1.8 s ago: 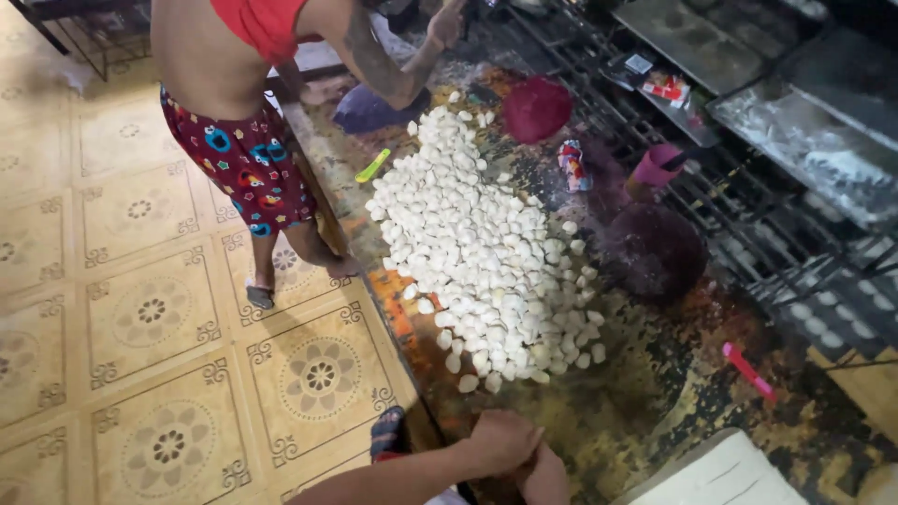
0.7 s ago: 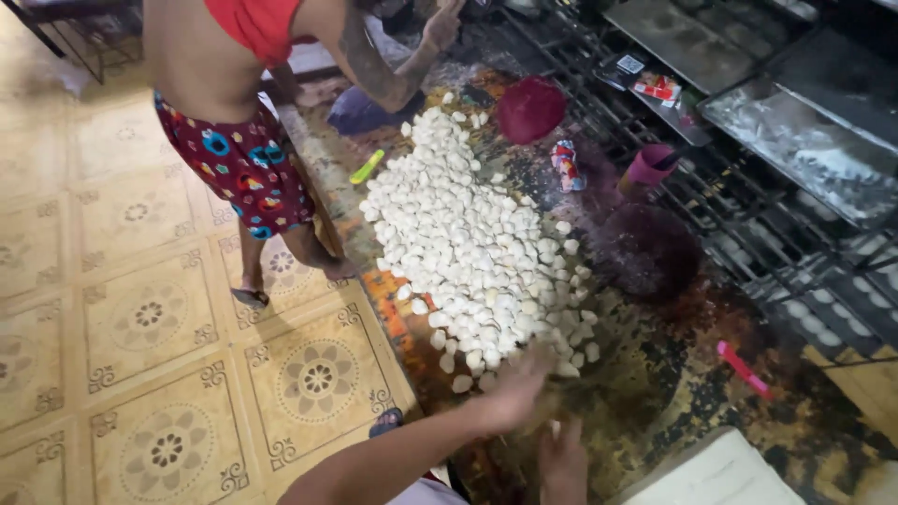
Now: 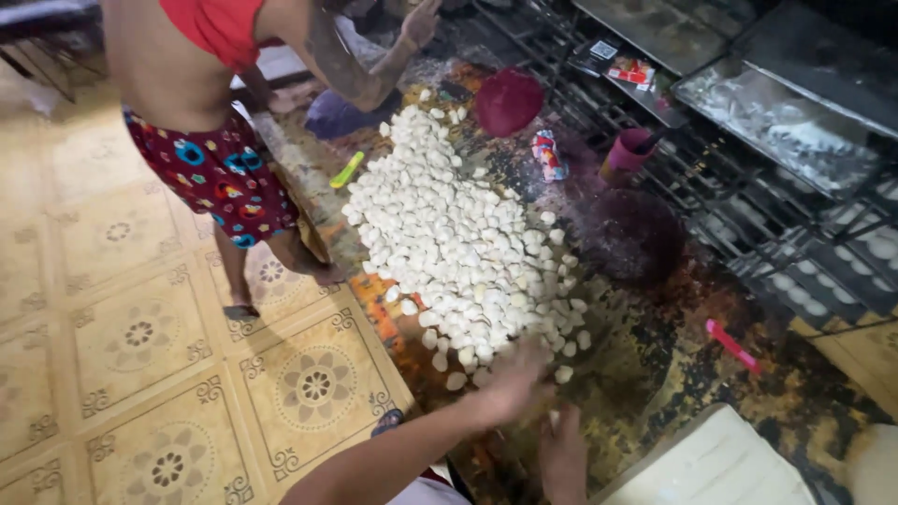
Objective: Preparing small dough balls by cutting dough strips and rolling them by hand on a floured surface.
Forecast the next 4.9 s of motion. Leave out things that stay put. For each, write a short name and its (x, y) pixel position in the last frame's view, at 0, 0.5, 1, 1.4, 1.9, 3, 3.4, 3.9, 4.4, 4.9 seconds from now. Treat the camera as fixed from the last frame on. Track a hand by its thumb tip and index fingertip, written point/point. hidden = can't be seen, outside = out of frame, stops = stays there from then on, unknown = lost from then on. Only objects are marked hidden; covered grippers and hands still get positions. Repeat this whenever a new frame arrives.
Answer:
white dough strip: (554, 419) (525, 440) outside outside outside outside (506, 435) (513, 429) (520, 424) (526, 419)
left hand: (544, 394)/(541, 381) (541, 387)/(520, 412) (520, 421)/(516, 434) (526, 385)/(536, 344) (534, 377)/(508, 386) (486, 429)/(489, 429) (536, 367)/(522, 369) (523, 416)/(497, 437) (506, 433)/(496, 437) (528, 369)/(519, 348)
right hand: (526, 431)/(550, 418) (516, 443)/(522, 456) (511, 449)/(521, 436) (532, 428)/(538, 417) (537, 476)/(526, 479) (521, 448)/(519, 433) (500, 437)/(505, 441) (503, 442)/(505, 447) (504, 443)/(512, 422) (522, 421)/(528, 427)

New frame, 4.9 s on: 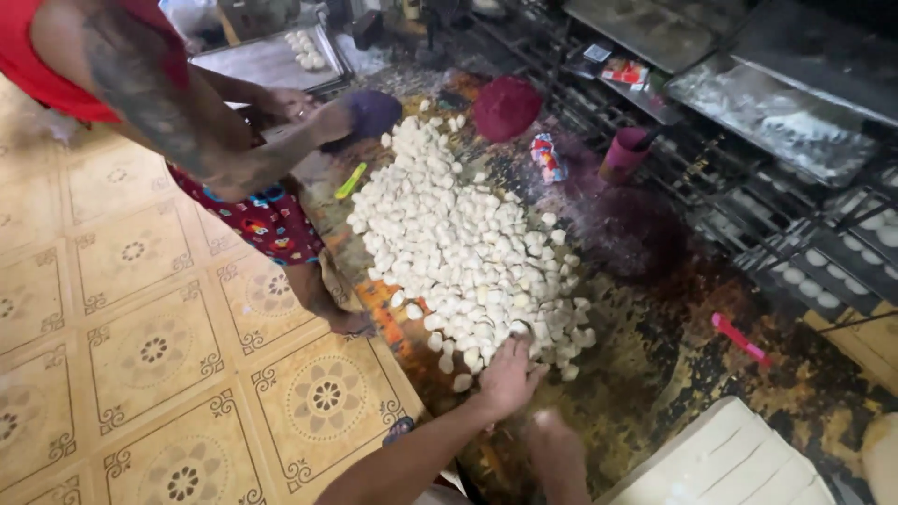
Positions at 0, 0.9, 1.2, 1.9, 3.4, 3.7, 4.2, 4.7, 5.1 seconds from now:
white dough strip: (543, 418) hidden hidden hidden hidden hidden hidden (516, 423) (514, 425)
left hand: (543, 367)/(532, 347) (531, 408)/(541, 392) (538, 409)/(512, 432) (532, 412)/(515, 431) (521, 432)/(510, 448) (537, 407)/(507, 427) (525, 438)/(516, 444) (531, 353)/(517, 355) (522, 423)/(503, 441)
right hand: (539, 420)/(545, 425) (523, 429)/(543, 399) (518, 446)/(527, 442) (513, 440)/(528, 425) (511, 457)/(524, 427) (516, 440)/(526, 456) (509, 448)/(522, 431) (508, 427)/(516, 431) (505, 454)/(524, 424)

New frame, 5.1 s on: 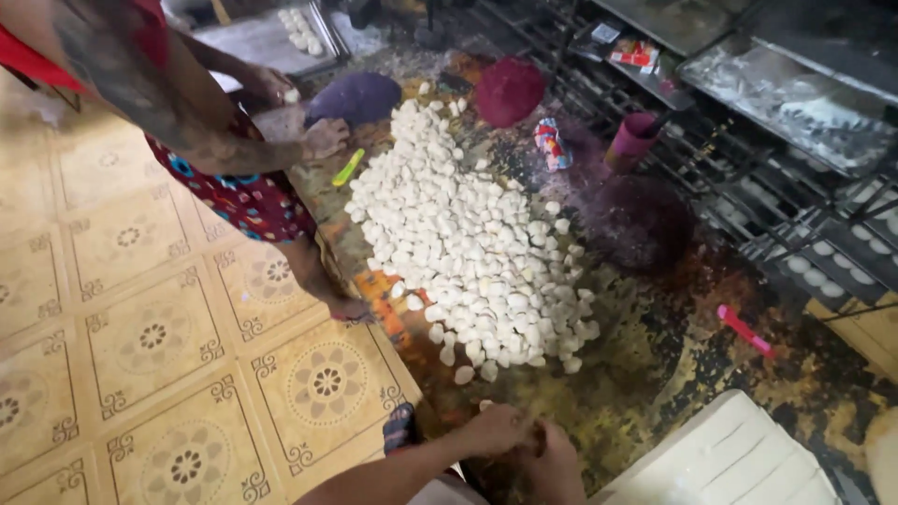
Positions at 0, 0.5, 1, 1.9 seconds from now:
white dough strip: (519, 424) (516, 427) (490, 407) (436, 367)
left hand: (527, 422)/(507, 440) (531, 342)/(521, 321) (537, 438)/(520, 456) (504, 309)/(507, 295)
right hand: (509, 452)/(528, 421) (510, 427)/(513, 427) (523, 475)/(532, 445) (437, 363)/(440, 366)

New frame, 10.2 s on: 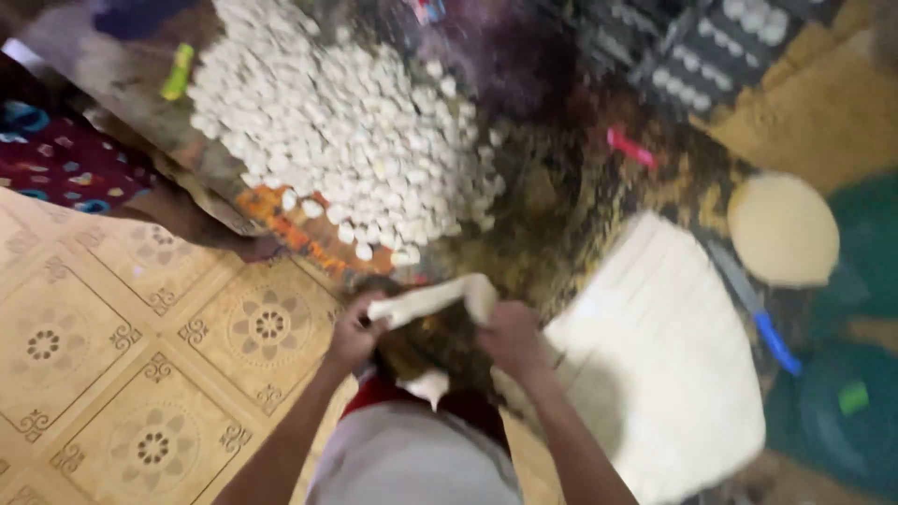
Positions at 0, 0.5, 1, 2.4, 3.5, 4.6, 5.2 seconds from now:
long white dough strip: (442, 296) (443, 292) (507, 306) (498, 285) (497, 287) (506, 291) (505, 301)
left hand: (389, 317)/(386, 298) (366, 306)/(365, 293) (408, 304)/(415, 337) (339, 273)/(321, 257) (376, 313)/(372, 316) (357, 287)/(338, 264) (321, 251)/(304, 237)
right hand: (486, 330)/(496, 328) (483, 371)/(491, 354) (413, 344)/(412, 310) (376, 312)/(374, 287) (365, 324)/(374, 319) (380, 302)/(377, 280) (364, 320)/(368, 311)

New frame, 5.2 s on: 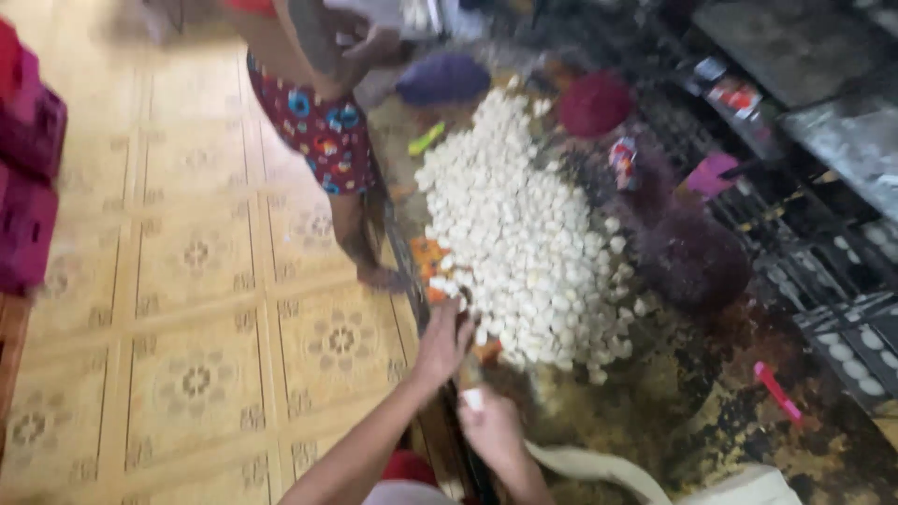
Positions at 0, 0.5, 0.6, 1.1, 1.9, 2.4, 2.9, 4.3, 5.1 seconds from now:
long white dough strip: (600, 466) (598, 460) (604, 457) (609, 465) (606, 490) (597, 469) (601, 487) (600, 492) (596, 502)
left hand: (472, 322)/(463, 302) (478, 372)/(471, 396) (463, 341)/(468, 350) (491, 394)/(478, 419) (484, 381)/(473, 402) (484, 409)/(483, 413) (497, 337)/(481, 308) (502, 334)/(493, 304) (516, 370)/(516, 342)
right hand: (466, 397)/(472, 391) (473, 401)/(473, 381) (464, 407)/(465, 400) (476, 416)/(478, 411) (472, 405)/(473, 410) (475, 418)/(477, 402) (476, 398)/(481, 382) (480, 411)/(485, 406) (501, 410)/(508, 391)

